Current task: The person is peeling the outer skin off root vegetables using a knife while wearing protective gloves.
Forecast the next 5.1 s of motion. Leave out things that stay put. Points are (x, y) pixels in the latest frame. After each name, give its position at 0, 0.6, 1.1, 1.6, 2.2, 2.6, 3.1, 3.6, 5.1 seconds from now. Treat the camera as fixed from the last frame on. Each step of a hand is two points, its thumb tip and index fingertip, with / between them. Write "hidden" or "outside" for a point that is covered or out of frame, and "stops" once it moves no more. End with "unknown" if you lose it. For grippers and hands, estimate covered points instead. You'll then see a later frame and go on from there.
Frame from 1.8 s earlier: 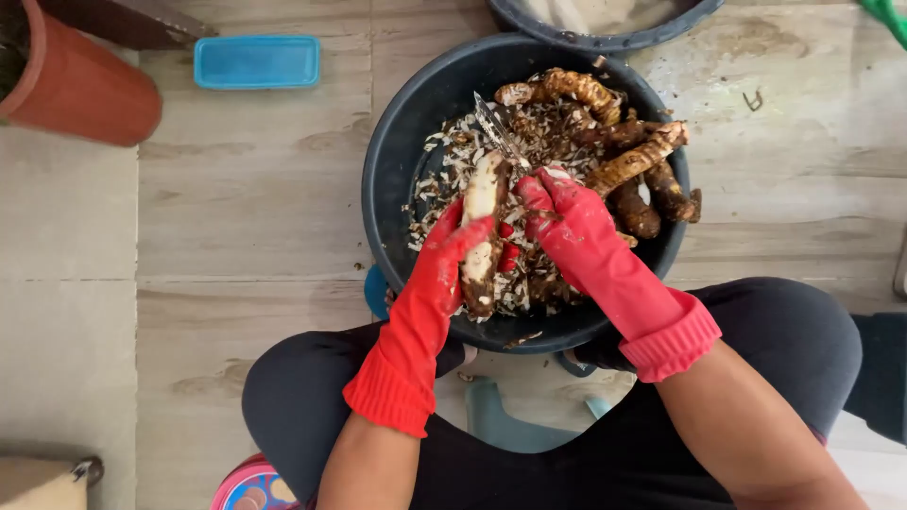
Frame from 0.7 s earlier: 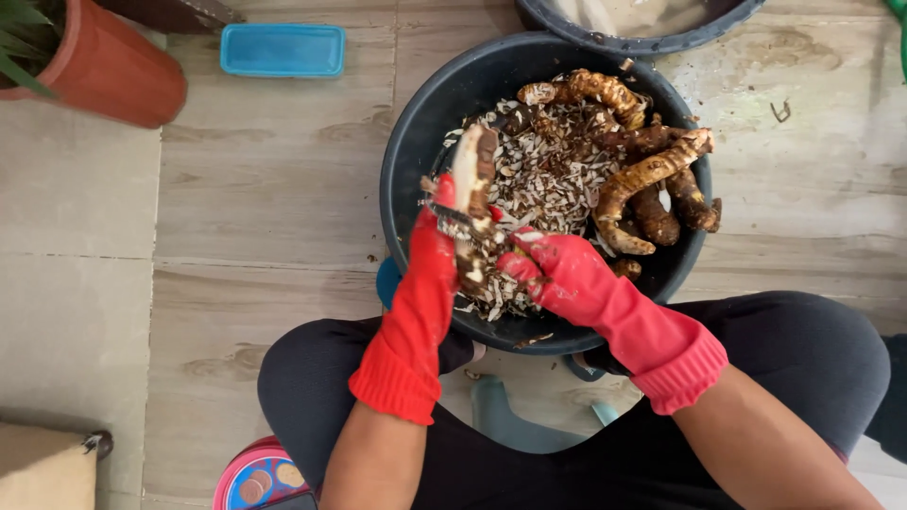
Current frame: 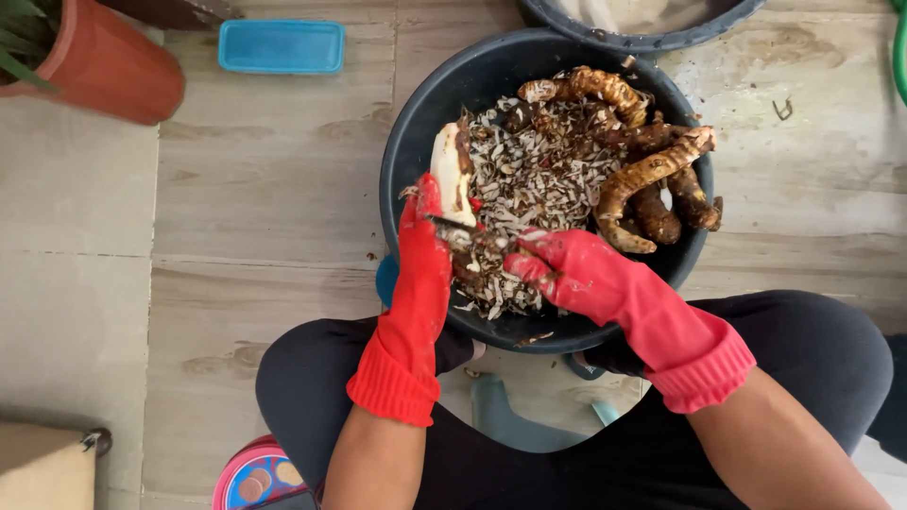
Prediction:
partly peeled white root vegetable: (455, 198) (490, 219) (506, 237) (502, 229) (437, 196) (452, 199) (453, 192) (463, 195) (513, 226)
metal peeler knife with yellow handle: (480, 239) (491, 202) (521, 159) (548, 133) (464, 251) (469, 236) (475, 238) (480, 236) (510, 177)
left hand: (404, 198)/(448, 184) (465, 205)/(487, 207) (503, 206)/(499, 188) (499, 210)/(525, 221) (405, 176)/(431, 147) (425, 180)/(449, 183) (432, 181)/(450, 175) (441, 192)/(478, 187) (499, 209)/(491, 197)
right hand: (516, 266)/(516, 255) (514, 232)/(527, 260) (538, 211)/(541, 205) (563, 169)/(560, 172) (509, 292)/(495, 261) (501, 265)/(508, 287) (503, 265)/(502, 248) (511, 268)/(509, 255) (529, 224)/(546, 233)

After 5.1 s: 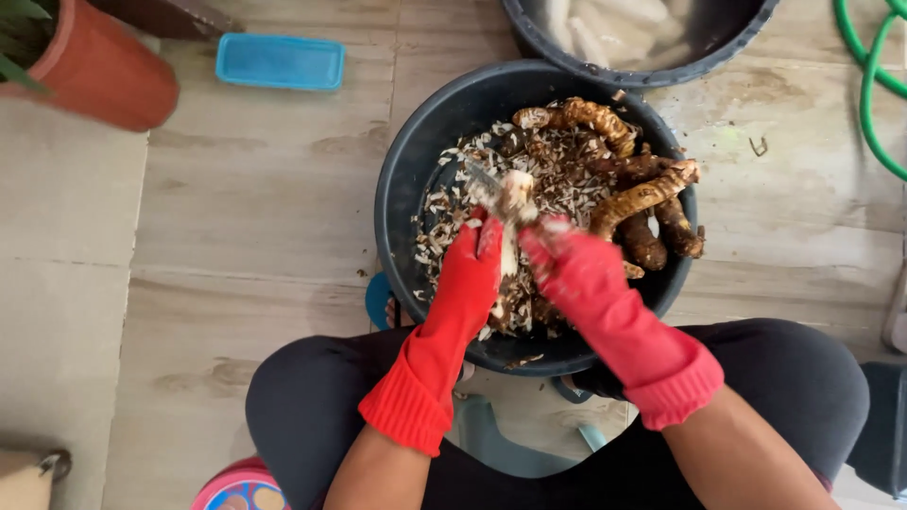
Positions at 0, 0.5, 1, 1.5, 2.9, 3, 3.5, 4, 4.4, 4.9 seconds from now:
partly peeled white root vegetable: (509, 249) (522, 247) (506, 220) (470, 215) (447, 204) (451, 207) (454, 215) (474, 239) (467, 225) (478, 230)
metal peeler knife with yellow handle: (506, 201) (535, 205) (513, 197) (491, 226) (483, 257) (481, 249) (474, 248) (486, 217) stops
left hand: (497, 233)/(488, 220) (510, 223)/(515, 226) (515, 258)/(496, 203) (442, 206)/(467, 204) (422, 192)/(430, 182) (429, 191)/(439, 179) (435, 195)/(446, 193) (474, 202)/(488, 222) (442, 205)/(466, 200) (465, 217)/(474, 221)
right hand: (524, 248)/(539, 257) (533, 223)/(531, 216) (531, 226)/(524, 254) (521, 261)/(515, 255) (513, 291)/(514, 277) (514, 286)/(516, 270) (507, 278)/(516, 256) (523, 243)/(508, 246) (514, 256)/(534, 278) (507, 259)/(519, 269)

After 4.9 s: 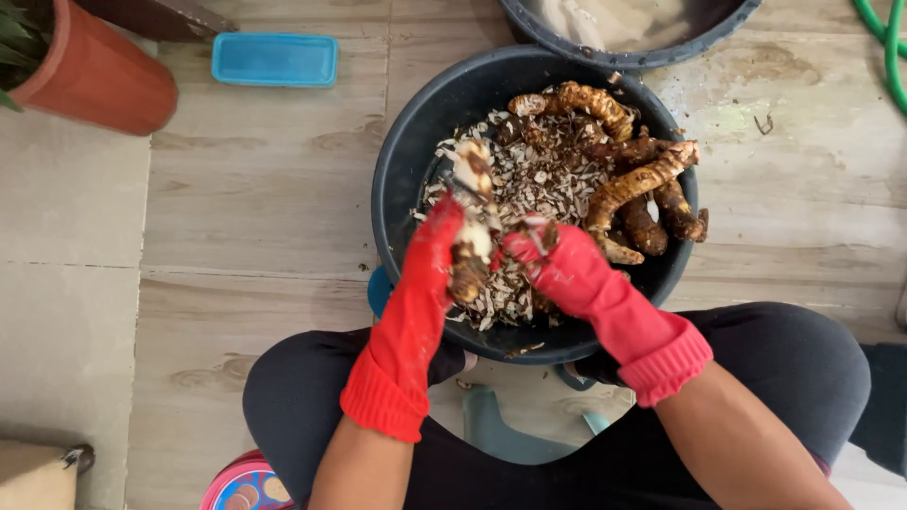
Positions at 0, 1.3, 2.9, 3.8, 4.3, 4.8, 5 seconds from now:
partly peeled white root vegetable: (472, 222) (499, 246) (485, 233) (449, 212) (458, 218) (482, 220) (454, 214)
metal peeler knife with yellow handle: (485, 213) (535, 151) (529, 162) (463, 257) (463, 252) (517, 189) (492, 186)
left hand: (457, 210)/(468, 214) (488, 223)/(509, 224) (497, 213)/(472, 184) (443, 186)/(452, 173) (475, 219)/(488, 213) (470, 209)/(471, 192) (466, 214)/(473, 205)
right hand: (501, 251)/(515, 261) (543, 182)/(548, 219) (556, 190)/(559, 203) (500, 265)/(496, 282) (499, 272)/(503, 260) (532, 214)/(537, 213) (512, 223)/(519, 216)

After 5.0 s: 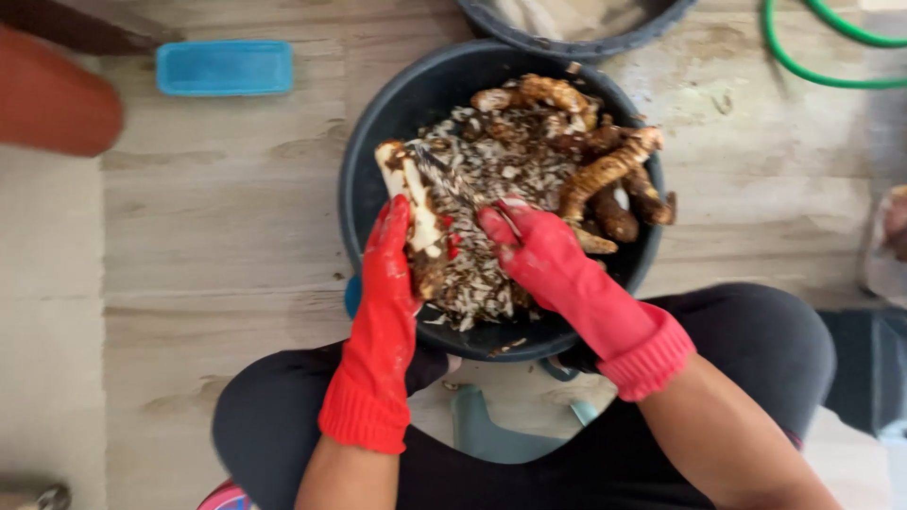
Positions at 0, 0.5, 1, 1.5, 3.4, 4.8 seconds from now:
partly peeled white root vegetable: (417, 220) (470, 245) (455, 225) (470, 239) (447, 238) (436, 233)
metal peeler knife with yellow handle: (456, 187) (492, 137) (451, 227) (488, 145) (459, 230) (466, 212)
left hand: (428, 220)/(437, 209) (465, 233)/(465, 203) (476, 264)/(442, 184) (492, 274)/(460, 192) (451, 197)/(467, 191) (420, 211)/(467, 221)
right hand: (479, 224)/(487, 216) (499, 213)/(501, 206) (487, 252)/(490, 225) (508, 197)/(518, 188) (486, 255)/(486, 242) (488, 248)/(494, 247)

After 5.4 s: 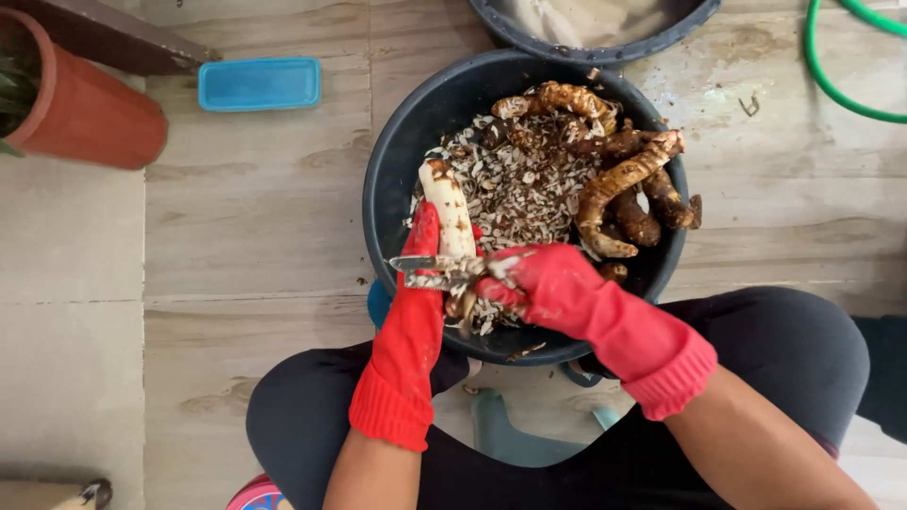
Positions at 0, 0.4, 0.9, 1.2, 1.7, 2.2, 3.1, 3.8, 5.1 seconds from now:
partly peeled white root vegetable: (452, 234) (464, 247) (478, 260) (472, 267) (474, 263) (470, 254) (488, 269) (486, 251) (447, 228)
metal peeler knife with yellow handle: (451, 271) (493, 174) (509, 154) (490, 172) (500, 156) (499, 162) (505, 166) (504, 204) (499, 205)
left hand: (440, 212)/(462, 207) (456, 225)/(489, 231) (462, 249)/(496, 237) (466, 242)/(517, 277) (466, 233)/(506, 283) (442, 225)/(495, 269) (514, 293)/(504, 226) (512, 269)/(485, 210) (474, 229)/(445, 188)
right hand: (482, 283)/(501, 280) (512, 234)/(521, 238) (512, 205)/(522, 220) (503, 230)/(512, 249) (536, 205)/(532, 197) (505, 245)/(517, 243) (530, 205)/(534, 207) (534, 214)/(540, 193) (521, 211)/(504, 247)

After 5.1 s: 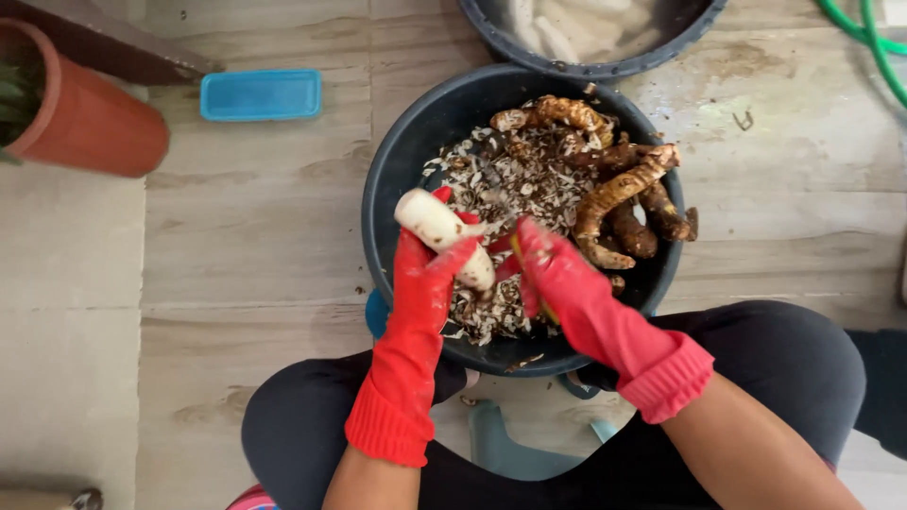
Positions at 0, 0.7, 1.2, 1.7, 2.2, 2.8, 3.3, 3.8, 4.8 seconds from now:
partly peeled white root vegetable: (448, 239) (464, 252) (486, 254) (471, 246) (477, 241) (469, 264) (481, 259) (469, 239) (456, 250)
metal peeler knife with yellow handle: (500, 217) (504, 221) (506, 172) (496, 194) (506, 168) (481, 205) (490, 191) (459, 235) (491, 227)
left hand: (475, 241)/(446, 199) (401, 222)/(413, 204) (505, 292)/(493, 234) (501, 282)/(487, 238) (496, 300)/(487, 244) (503, 270)/(483, 239) (507, 292)/(486, 245) (493, 272)/(478, 227) (474, 278)/(469, 235)
right hand: (522, 224)/(504, 259) (508, 237)/(521, 237) (534, 202)/(526, 185) (536, 226)/(530, 215) (531, 202)/(535, 199) (514, 239)/(512, 222) (518, 229)/(526, 215) (505, 266)/(501, 246) (508, 258)/(512, 224)

